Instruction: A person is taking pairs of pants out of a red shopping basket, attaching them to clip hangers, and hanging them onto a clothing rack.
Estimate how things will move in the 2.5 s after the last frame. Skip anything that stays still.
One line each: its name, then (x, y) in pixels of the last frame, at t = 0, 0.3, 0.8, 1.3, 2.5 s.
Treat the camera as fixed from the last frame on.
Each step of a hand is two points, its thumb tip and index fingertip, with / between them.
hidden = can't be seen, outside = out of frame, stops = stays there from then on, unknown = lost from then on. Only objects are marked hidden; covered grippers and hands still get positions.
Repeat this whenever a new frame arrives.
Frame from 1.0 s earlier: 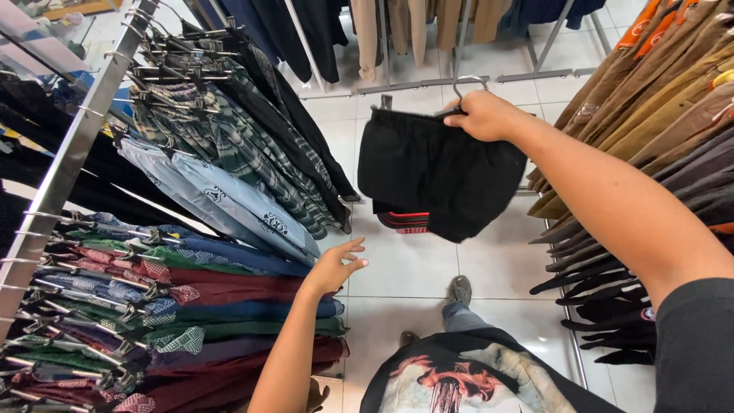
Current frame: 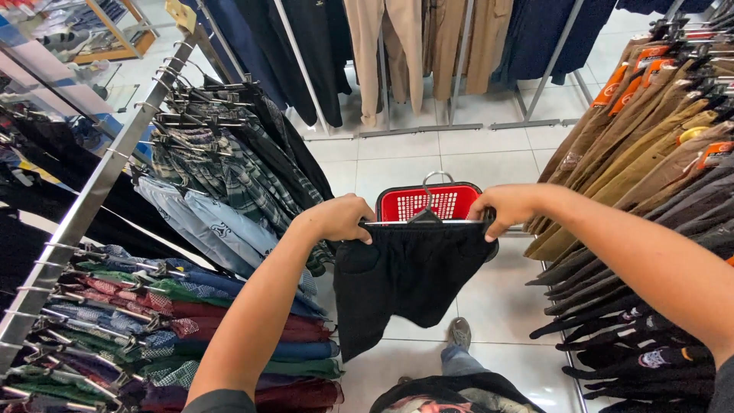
black shorts on a clip hanger: (413, 264) (410, 240) (421, 234) (425, 220) (491, 285)
left hand: (376, 239)/(376, 228) (354, 209)/(357, 194) (361, 203)/(361, 194) (360, 185)/(357, 177) (440, 281)/(448, 267)
right hand: (488, 242)/(473, 226) (471, 198)/(466, 190) (479, 194)/(473, 184) (475, 170)/(467, 166) (556, 264)/(545, 244)

